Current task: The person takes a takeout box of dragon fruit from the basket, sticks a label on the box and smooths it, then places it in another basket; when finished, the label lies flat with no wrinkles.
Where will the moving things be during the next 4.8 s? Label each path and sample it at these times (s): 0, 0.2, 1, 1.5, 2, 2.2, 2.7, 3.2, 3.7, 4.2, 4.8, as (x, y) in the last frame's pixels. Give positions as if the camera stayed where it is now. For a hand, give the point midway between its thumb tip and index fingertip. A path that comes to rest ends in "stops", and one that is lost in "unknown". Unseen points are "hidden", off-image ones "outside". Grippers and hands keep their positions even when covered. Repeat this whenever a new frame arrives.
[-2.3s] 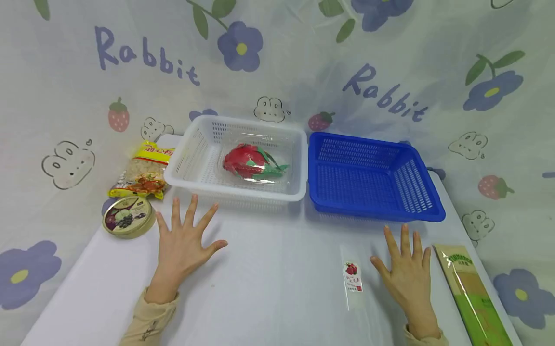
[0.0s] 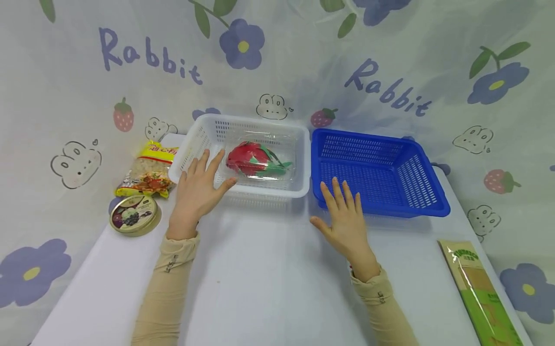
clear takeout box of dragon fruit: (258, 158) (258, 158) (258, 158) (258, 158) (258, 158) (258, 158) (261, 155) (257, 155) (254, 153) (250, 153) (245, 142)
left hand: (223, 163) (225, 153) (228, 141) (230, 144) (230, 145) (230, 147) (223, 153) (221, 154) (217, 150) (212, 150) (197, 141)
right hand: (313, 201) (301, 200) (267, 200) (263, 195) (268, 191) (266, 191) (267, 191) (264, 190) (261, 195) stops

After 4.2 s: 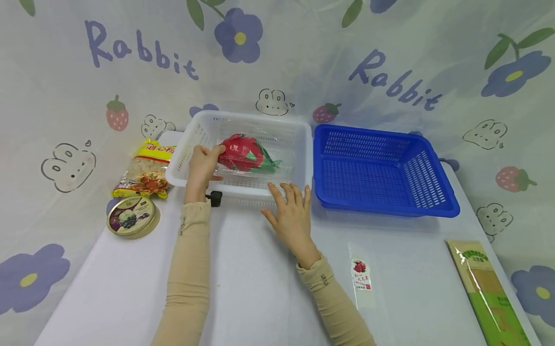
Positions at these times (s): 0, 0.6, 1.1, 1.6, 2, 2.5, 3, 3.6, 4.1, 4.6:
clear takeout box of dragon fruit: (248, 153) (242, 143) (232, 150) (219, 177) (225, 183) (257, 185) (280, 211) (291, 260) (286, 266) (288, 267)
left hand: (208, 150) (192, 142) (173, 155) (157, 183) (167, 189) (198, 184) (221, 211) (247, 256) (247, 263) (251, 267)
right hand: (259, 198) (259, 199) (259, 201) (273, 193) (283, 189) (312, 187) (338, 215) (339, 261) (328, 268) (333, 270)

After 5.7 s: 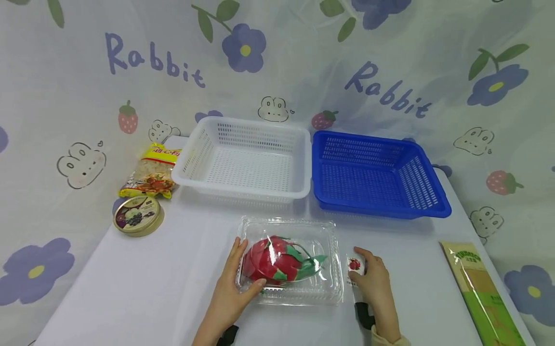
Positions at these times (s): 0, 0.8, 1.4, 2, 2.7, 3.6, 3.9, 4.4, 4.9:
dragon fruit label sticker: (355, 268) (351, 260) (307, 275) (310, 280) (312, 312) (300, 303) (282, 288) (270, 269) (293, 250)
white label backing paper: (354, 271) (352, 258) (306, 271) (310, 269) (336, 261) (358, 273) stops
left hand: (251, 261) (255, 261) (280, 267) (298, 285) (302, 301) (292, 298) (274, 283) (260, 263) (283, 245)
right hand: (352, 264) (346, 255) (299, 274) (300, 275) (345, 256) (357, 260) (358, 263) (347, 243) (298, 245)

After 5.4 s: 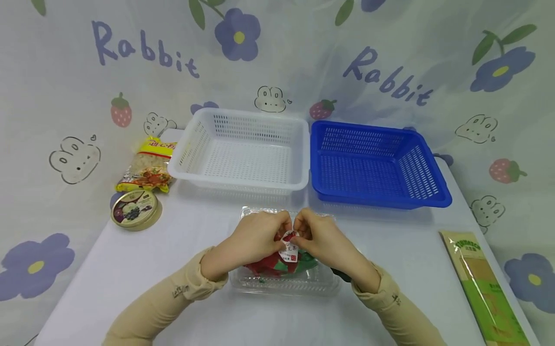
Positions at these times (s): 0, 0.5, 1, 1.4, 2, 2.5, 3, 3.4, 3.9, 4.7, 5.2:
clear takeout box of dragon fruit: (286, 252) (286, 252) (286, 252) (286, 252) (286, 252) (286, 252) (286, 252) (287, 251) (288, 251) (312, 224) (347, 192)
dragon fruit label sticker: (289, 247) (287, 248) (285, 250) (285, 247) (285, 246) (285, 244) (285, 246) (286, 247) (286, 247) (315, 215) (348, 180)
left hand: (280, 243) (276, 248) (274, 256) (278, 260) (278, 244) (277, 243) (258, 257) (253, 274) (252, 277) (281, 252) (312, 217)
right hand: (288, 239) (286, 245) (285, 263) (284, 268) (284, 245) (288, 245) (308, 252) (311, 271) (309, 280) (340, 255) (375, 224)

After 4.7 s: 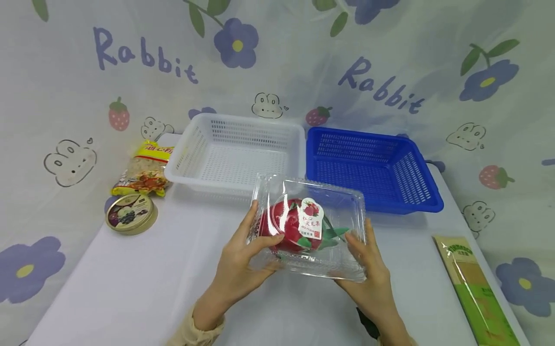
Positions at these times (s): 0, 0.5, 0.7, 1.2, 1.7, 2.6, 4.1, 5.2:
clear takeout box of dragon fruit: (308, 227) (342, 195) (350, 183) (368, 160) (381, 150) (387, 159) (391, 162) (381, 174)
dragon fruit label sticker: (310, 218) (343, 184) (350, 171) (368, 144) (379, 134) hidden hidden (377, 167)
left hand: (277, 255) (308, 220) (314, 206) (338, 171) (355, 155) (368, 148) (372, 150) (358, 168)
right hand: (335, 258) (369, 227) (376, 214) (403, 181) (422, 172) (389, 201) (374, 207) (373, 207)

